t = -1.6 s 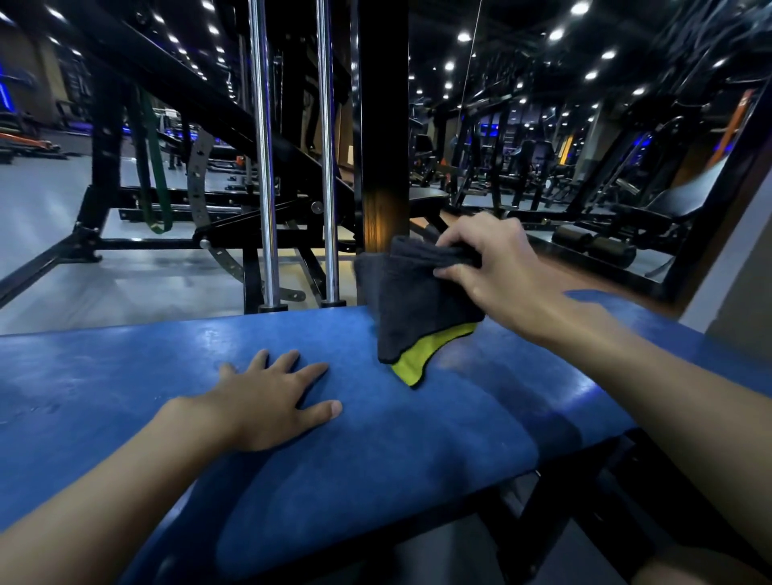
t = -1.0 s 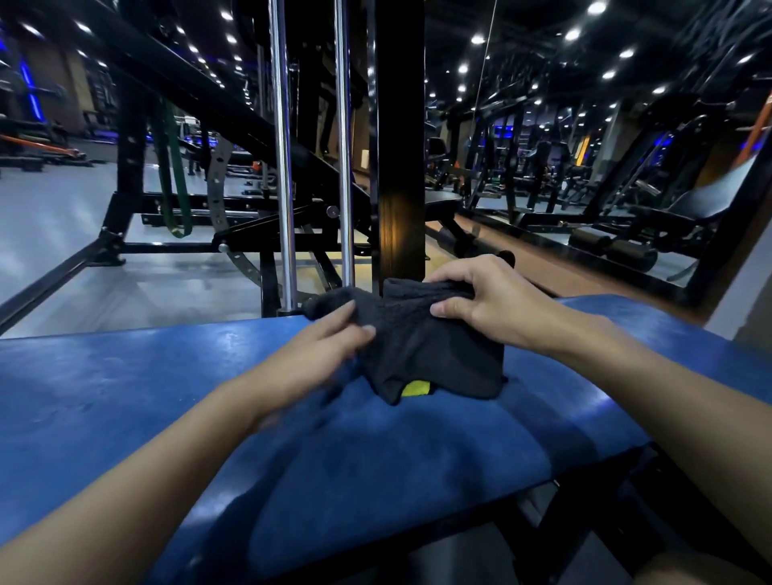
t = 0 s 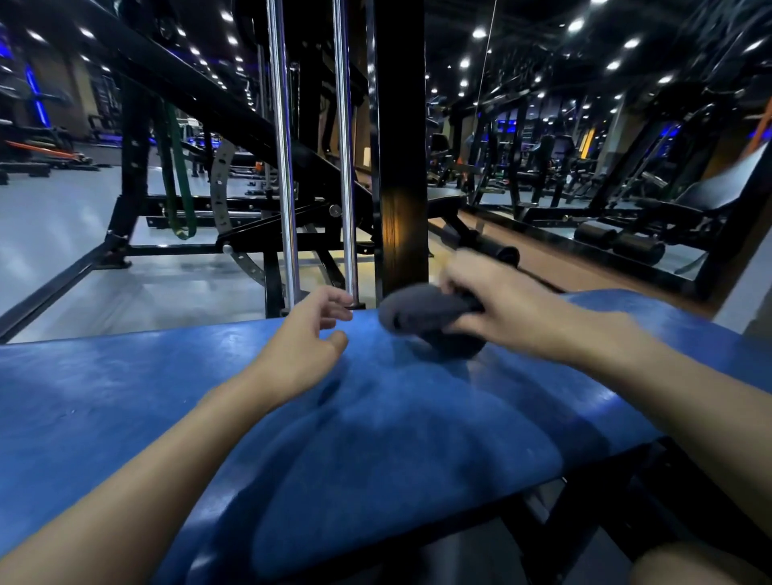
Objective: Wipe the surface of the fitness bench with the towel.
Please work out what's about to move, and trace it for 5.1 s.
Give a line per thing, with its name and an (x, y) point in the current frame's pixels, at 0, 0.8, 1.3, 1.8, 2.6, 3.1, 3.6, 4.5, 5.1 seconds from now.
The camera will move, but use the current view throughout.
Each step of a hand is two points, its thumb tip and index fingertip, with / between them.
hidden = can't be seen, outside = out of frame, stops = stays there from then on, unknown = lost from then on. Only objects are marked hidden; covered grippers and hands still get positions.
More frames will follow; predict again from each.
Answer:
dark grey and yellow towel: (432, 316) (421, 383) (386, 327) (396, 370) (367, 330) (379, 366) (387, 412) (365, 372) (356, 377)
left hand: (335, 335)/(353, 306) (352, 396)/(348, 367) (338, 408)/(324, 361) (332, 407)/(321, 364) (302, 413)/(304, 371) (309, 417)/(301, 368) (294, 417)/(288, 371) (294, 418)/(288, 368) (295, 428)/(283, 372)
right hand: (441, 332)/(450, 301) (413, 368)/(419, 352) (364, 326)/(367, 308) (382, 380)/(379, 349) (339, 326)/(348, 308) (356, 371)/(356, 340) (362, 427)/(358, 378) (339, 382)/(339, 349) (332, 388)/(332, 353)

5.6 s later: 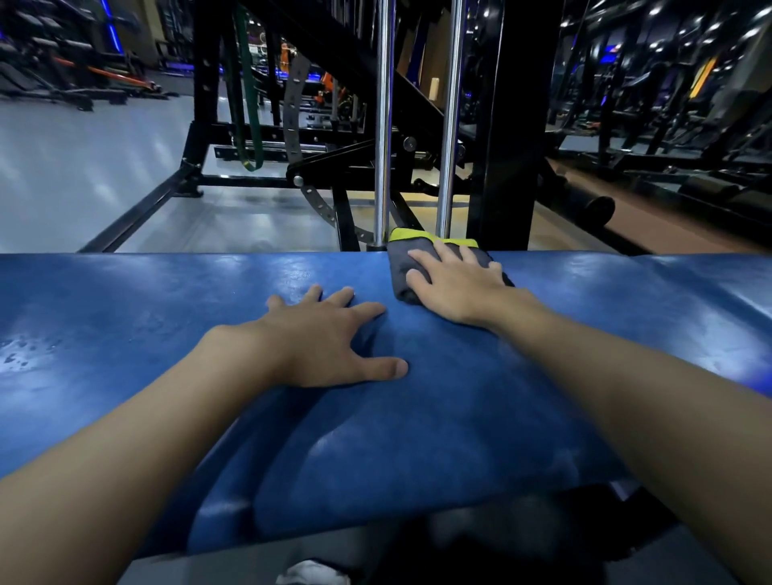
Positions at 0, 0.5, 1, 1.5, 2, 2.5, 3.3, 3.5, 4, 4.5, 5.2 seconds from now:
dark grey and yellow towel: (439, 265) (502, 404) (492, 386) (432, 276) (447, 332) (463, 380) (425, 309) (452, 379) (419, 309) (405, 289) (410, 340)
left hand: (405, 369)/(383, 307) (402, 332)/(380, 305) (595, 410)/(533, 338) (488, 268)/(455, 246) (518, 345)/(482, 301) (554, 407)/(503, 334) (493, 320)/(464, 286) (540, 407)/(492, 336) (479, 311)/(448, 279) (465, 295)/(436, 268) (484, 354)/(446, 302)
right hand: (411, 271)/(410, 250) (461, 436)/(446, 359) (581, 331)/(565, 308) (535, 326)/(524, 303) (535, 326)/(525, 303) (524, 323)/(511, 314) (519, 326)/(509, 301) (522, 330)/(512, 305) (501, 318)/(491, 295) (501, 318)/(490, 294) (489, 326)/(479, 299)

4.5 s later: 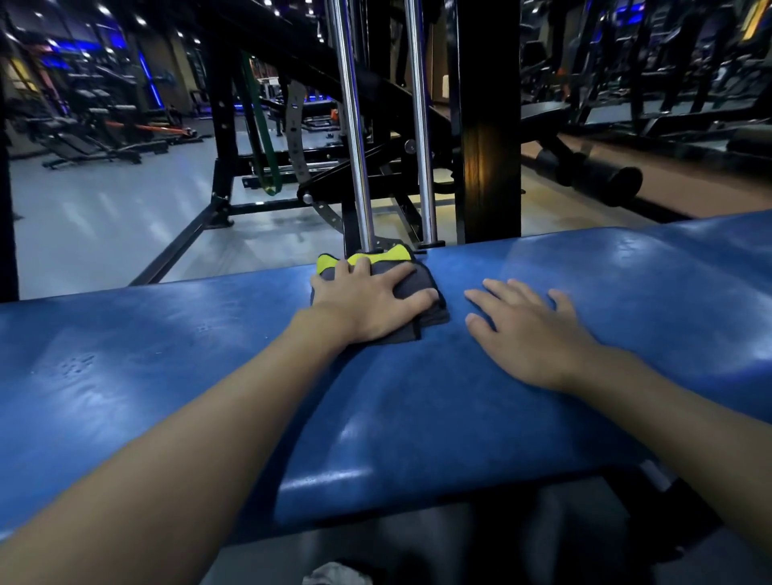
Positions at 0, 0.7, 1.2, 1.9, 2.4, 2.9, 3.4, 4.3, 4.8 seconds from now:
dark grey and yellow towel: (379, 291) (371, 339) (357, 285) (349, 354) (345, 281) (326, 396) (330, 299) (318, 394) (316, 281)
left hand: (434, 290)/(413, 267) (434, 347)/(412, 299) (409, 285)/(389, 263) (409, 363)/(387, 311) (387, 276)/(369, 256) (400, 431)/(378, 340) (378, 296)/(361, 269) (395, 401)/(362, 334) (358, 270)/(341, 251)
right hand: (472, 309)/(467, 286) (457, 319)/(454, 292) (453, 320)/(451, 292) (431, 317)/(427, 290) (427, 324)/(424, 295) (427, 324)/(428, 297) (416, 322)/(413, 295) (409, 319)/(409, 288) (397, 329)/(392, 300)

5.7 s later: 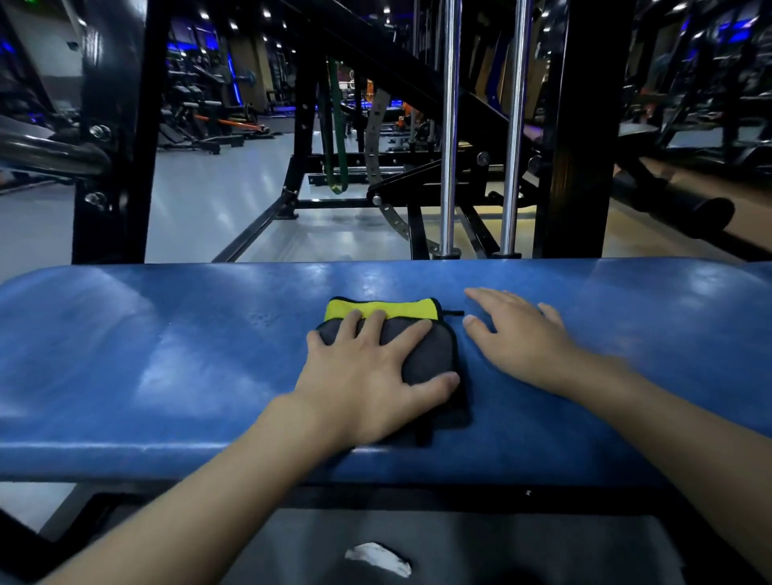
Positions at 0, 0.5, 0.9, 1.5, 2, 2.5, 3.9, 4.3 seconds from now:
dark grey and yellow towel: (392, 364) (379, 276) (352, 350) (356, 306) (353, 297) (318, 391) (296, 375) (332, 282)
left hand: (453, 378)/(428, 321) (421, 272)/(405, 253) (405, 369)/(396, 317) (400, 311)/(389, 278) (397, 306)/(385, 276) (375, 427)/(369, 342) (349, 393)/(348, 326) (369, 282)/(360, 258)
right hand: (466, 313)/(466, 287) (454, 322)/(457, 296) (455, 324)/(457, 297) (436, 330)/(440, 304) (437, 330)/(439, 303) (432, 320)/(437, 293) (398, 319)/(407, 291) (393, 328)/(399, 299)

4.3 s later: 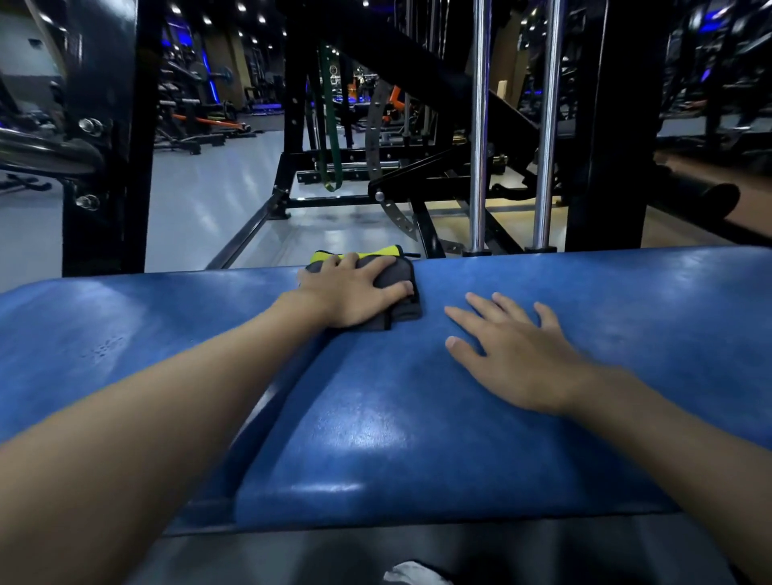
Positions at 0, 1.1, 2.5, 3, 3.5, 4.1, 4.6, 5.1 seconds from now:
dark grey and yellow towel: (365, 286) (348, 333) (337, 319) (329, 313) (293, 412) (326, 284) (257, 418) (309, 309)
left hand: (410, 284)/(392, 258) (400, 332)/(382, 293) (383, 322)/(371, 285) (379, 318)/(363, 282) (350, 433)/(348, 346) (364, 281)/(355, 256) (309, 456)/(322, 352) (347, 305)/(339, 274)
right hand: (449, 335)/(446, 302) (424, 335)/(427, 305) (405, 341)/(410, 310) (407, 340)/(410, 308) (395, 331)/(402, 299) (384, 337)/(384, 309) (381, 341)/(384, 312) (373, 348)/(384, 312)

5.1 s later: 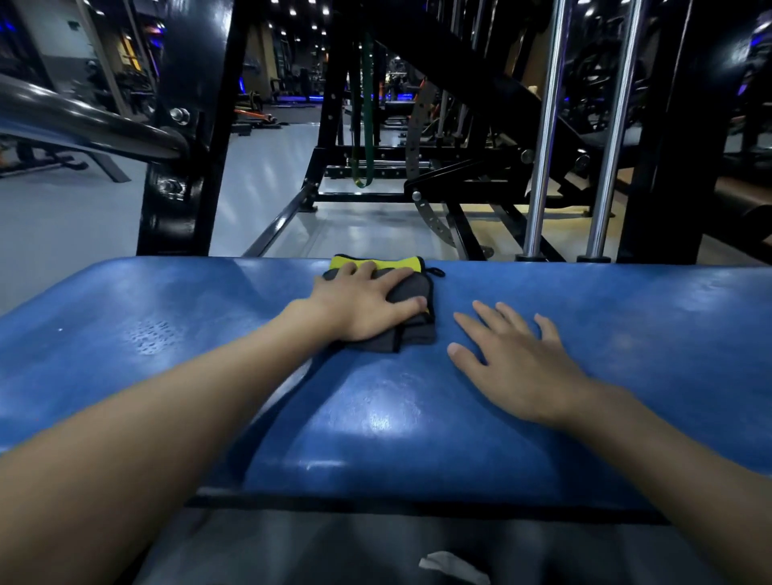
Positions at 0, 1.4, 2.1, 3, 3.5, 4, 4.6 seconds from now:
dark grey and yellow towel: (381, 300) (369, 278) (324, 387) (340, 313) (324, 339) (336, 283) (291, 353)
left hand: (421, 299)/(408, 269) (405, 274)/(395, 252) (368, 413)/(373, 337) (387, 325)/(382, 289) (361, 348)/(366, 301) (374, 287)/(366, 261) (328, 362)/(336, 310)
right hand: (452, 341)/(455, 309) (447, 340)/(448, 308) (449, 337)/(450, 309) (429, 332)/(433, 301) (399, 330)/(409, 302) (402, 331)/(410, 302) (373, 329)/(383, 297)

